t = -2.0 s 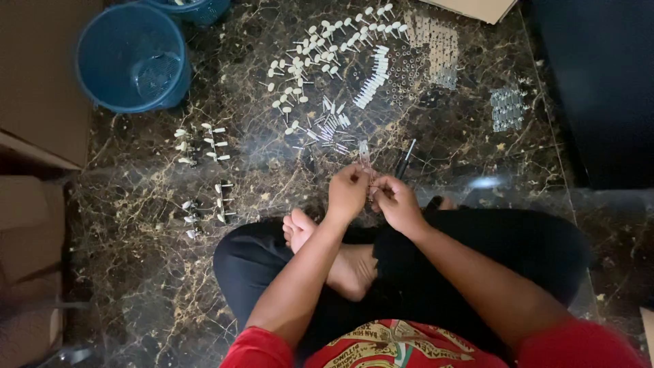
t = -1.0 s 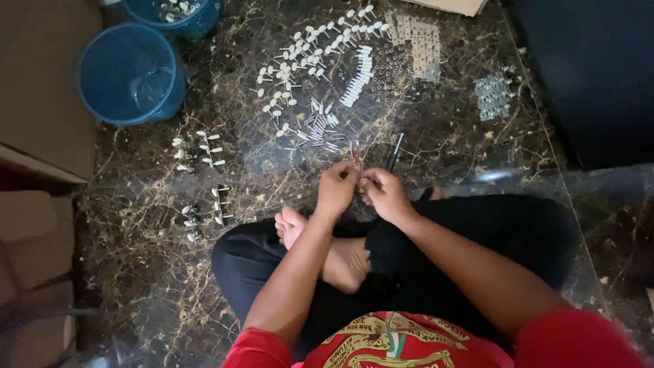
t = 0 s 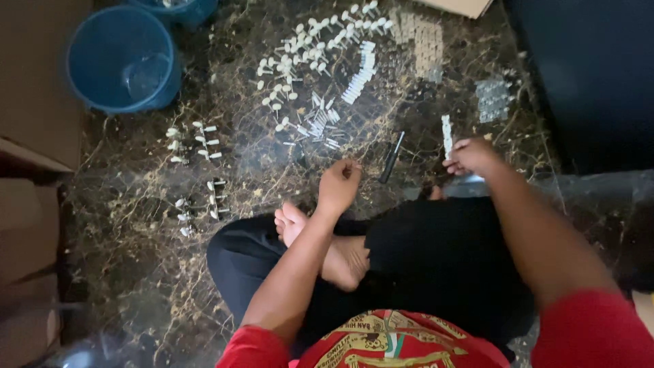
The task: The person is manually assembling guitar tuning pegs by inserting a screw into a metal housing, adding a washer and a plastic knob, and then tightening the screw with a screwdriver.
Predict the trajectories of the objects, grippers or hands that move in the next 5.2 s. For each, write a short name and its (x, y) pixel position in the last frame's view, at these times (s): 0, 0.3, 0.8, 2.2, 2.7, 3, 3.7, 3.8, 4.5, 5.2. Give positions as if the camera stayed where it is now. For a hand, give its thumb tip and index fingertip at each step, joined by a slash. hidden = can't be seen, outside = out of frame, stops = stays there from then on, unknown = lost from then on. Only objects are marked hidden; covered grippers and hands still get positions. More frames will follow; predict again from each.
metal tuner mounting plate: (448, 139) (448, 136) (445, 134) (443, 129) (441, 129) (442, 128) (443, 122) (435, 118) (364, 151) (355, 148)
left hand: (356, 168)/(359, 170) (361, 171)/(362, 171) (362, 172)/(361, 173) (371, 179)/(371, 175) (370, 179)/(370, 176) (370, 178)/(369, 177) (372, 177)/(369, 175) (370, 177)/(368, 174) (363, 170)/(366, 172) (360, 161)/(360, 162)
right hand: (451, 155)/(451, 151) (449, 153)/(450, 148) (448, 152)/(448, 151) (444, 138)/(450, 158) (439, 143)/(448, 158) (438, 142)/(453, 159) (440, 141)/(447, 145) (437, 137)/(440, 140) (371, 181)/(378, 178) (372, 173)/(368, 174)

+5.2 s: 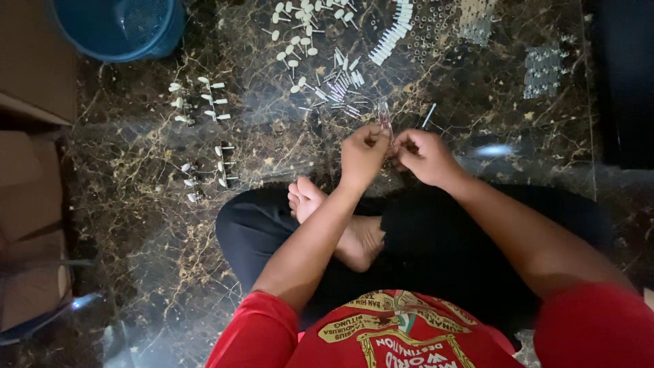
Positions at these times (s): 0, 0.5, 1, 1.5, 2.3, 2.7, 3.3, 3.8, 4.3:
metal tuner mounting plate: (385, 122) (385, 121) (387, 121) (457, 100) (460, 105) stops
metal tuner mounting plate: hidden hidden hidden hidden hidden hidden (511, 9) (350, 147) (319, 130)
left hand: (386, 135)/(385, 135) (386, 133)/(387, 136) (386, 137)/(387, 136) (392, 140)/(386, 133) (390, 137)/(388, 134) (390, 134)/(389, 131) (388, 132)/(391, 131) (339, 143)/(347, 138) (325, 134)/(331, 134)
right hand: (397, 149)/(393, 149) (390, 153)/(391, 158) (393, 156)/(394, 157) (457, 120)/(453, 122) (480, 79)/(485, 85) (485, 35)/(491, 34) (514, 27)/(529, 42) (353, 160)/(353, 162) (386, 111)/(386, 117)

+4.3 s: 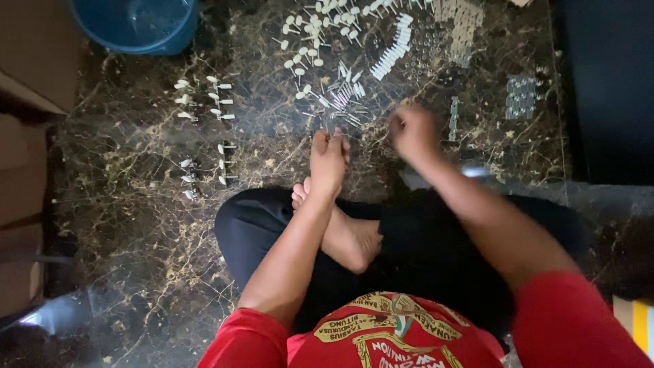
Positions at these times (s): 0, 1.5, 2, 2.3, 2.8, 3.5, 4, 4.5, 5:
metal tuner mounting plate: (330, 131) (357, 120) (370, 156) (371, 163) (376, 157) (380, 163) (384, 161) (381, 160) (354, 156)
tuning peg with white knob: hidden (377, 58) (436, 141) (426, 156) (400, 153) (394, 160) (398, 161) (393, 161) (360, 131)
left hand: (336, 135)/(341, 135) (358, 138)/(374, 127) (363, 160)/(388, 152) (369, 161)/(387, 153) (378, 171)/(387, 154) (377, 166)/(388, 166) (377, 160)/(389, 169) (375, 162)/(388, 174) (352, 155)/(363, 142)
right hand: (392, 118)/(391, 123) (379, 67)/(383, 69) (431, 144)/(436, 131) (423, 157)/(429, 155) (400, 159)/(399, 152) (394, 161)/(395, 159) (394, 159)/(395, 159) (391, 160)/(390, 155) (460, 128)/(455, 121)

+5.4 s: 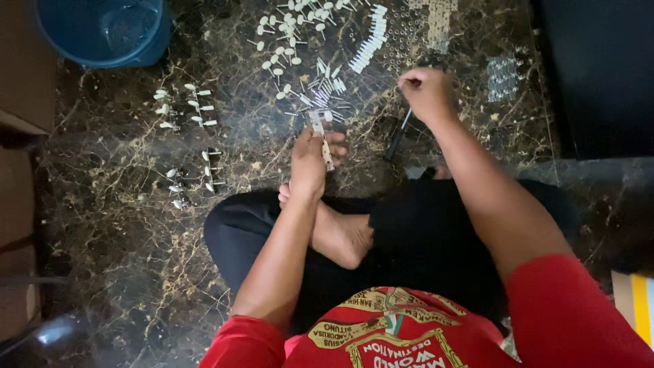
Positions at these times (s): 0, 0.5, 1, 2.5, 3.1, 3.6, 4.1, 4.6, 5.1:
metal tuner mounting plate: (322, 141) (320, 131) (321, 119) (340, 117) (340, 122) (345, 120) (348, 121) (324, 129) (303, 125)
tuning peg with white knob: (325, 117) (325, 111) (326, 104) (351, 104) (351, 108) (359, 110) (361, 112) (331, 113) (305, 97)
tuning peg with white knob: hidden hidden (324, 22) (354, 130) (347, 135) (351, 131) (347, 134) (335, 134) (312, 118)
left hand: (317, 135)/(326, 125) (320, 137)/(324, 119) (324, 124)/(326, 119) (336, 129)/(346, 123) (337, 138)/(348, 140) (338, 135)/(350, 137) (341, 139)/(347, 139) (324, 142)/(337, 146) (310, 140)/(312, 127)
right hand: (401, 86)/(397, 82) (367, 70)/(364, 72) (325, 24)/(323, 13) (354, 132)/(354, 126) (349, 135)/(346, 133) (348, 132)/(350, 130) (350, 133)/(354, 131) (356, 138)/(362, 125) (364, 113)/(361, 112)

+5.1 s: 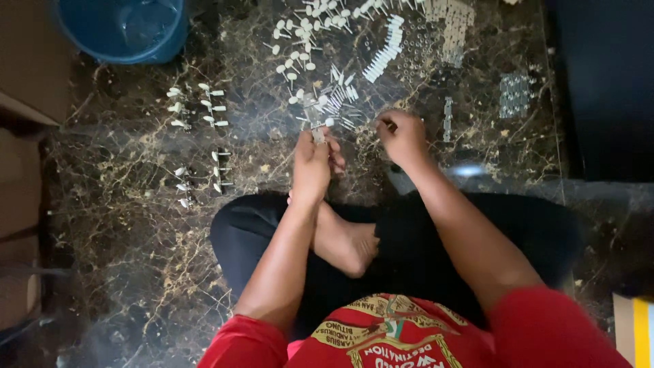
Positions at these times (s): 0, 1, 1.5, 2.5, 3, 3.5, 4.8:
metal tuner mounting plate: (317, 130) (306, 113) (314, 108) (339, 132) (351, 152) (348, 159) (355, 152)
tuning peg with white knob: (321, 101) (313, 96) (318, 91) (349, 114) (359, 130) (353, 128) (363, 129)
tuning peg with white knob: (327, 123) (316, 116) (324, 109) (350, 135) (361, 152) (357, 147) (365, 151)
tuning peg with white knob: hidden hidden (309, 49) (369, 113) (394, 171) (392, 169) (373, 182)
left hand: (323, 145)/(326, 132) (309, 130)/(311, 136) (319, 130)/(326, 122) (342, 155)/(354, 158) (356, 174)/(361, 159) (354, 177)/(359, 167) (357, 178)/(362, 172)
right hand: (378, 121)/(375, 119) (347, 53)/(348, 58) (310, 54)/(311, 46) (373, 127)/(367, 121) (392, 166)/(387, 156) (393, 174)/(391, 162) (374, 185)/(376, 179)

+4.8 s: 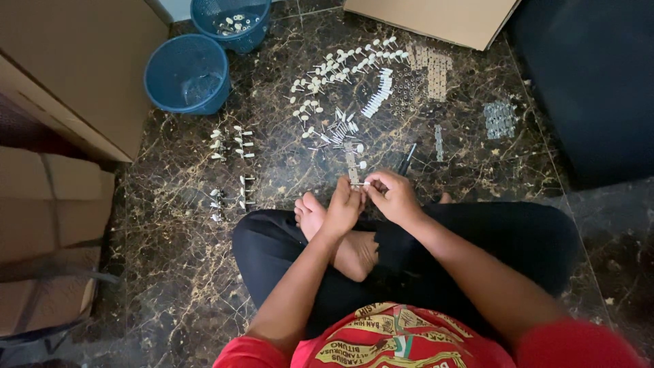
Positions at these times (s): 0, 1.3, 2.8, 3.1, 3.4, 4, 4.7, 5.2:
metal tuner mounting plate: (353, 167) (357, 170) (337, 203) (336, 204) (332, 203) (338, 207) (338, 206) (324, 196)
tuning peg with white knob: (358, 148) (364, 155) (339, 178) (337, 179) (333, 178) (336, 182) (339, 183) (323, 173)
tuning peg with white knob: (361, 166) (366, 174) (344, 195) (341, 198) (338, 195) (339, 194) (348, 200) (363, 196)
tuning peg with white knob: (364, 184) (363, 194) (347, 215) (345, 215) (343, 211) (352, 213) (353, 215) (339, 204)
left hand: (356, 189)/(360, 184) (356, 195)/(364, 200) (329, 171)/(335, 176) (327, 171)/(333, 177) (320, 174)/(327, 179) (323, 176)/(330, 180) (327, 176)/(334, 183) (308, 168)/(317, 173)
right hand: (366, 187)/(365, 181) (368, 191)/(356, 186) (349, 213)/(349, 214) (347, 212)/(346, 211) (342, 212)/(342, 208) (343, 195)/(337, 183) (352, 201)/(346, 197) (358, 196)/(367, 195)

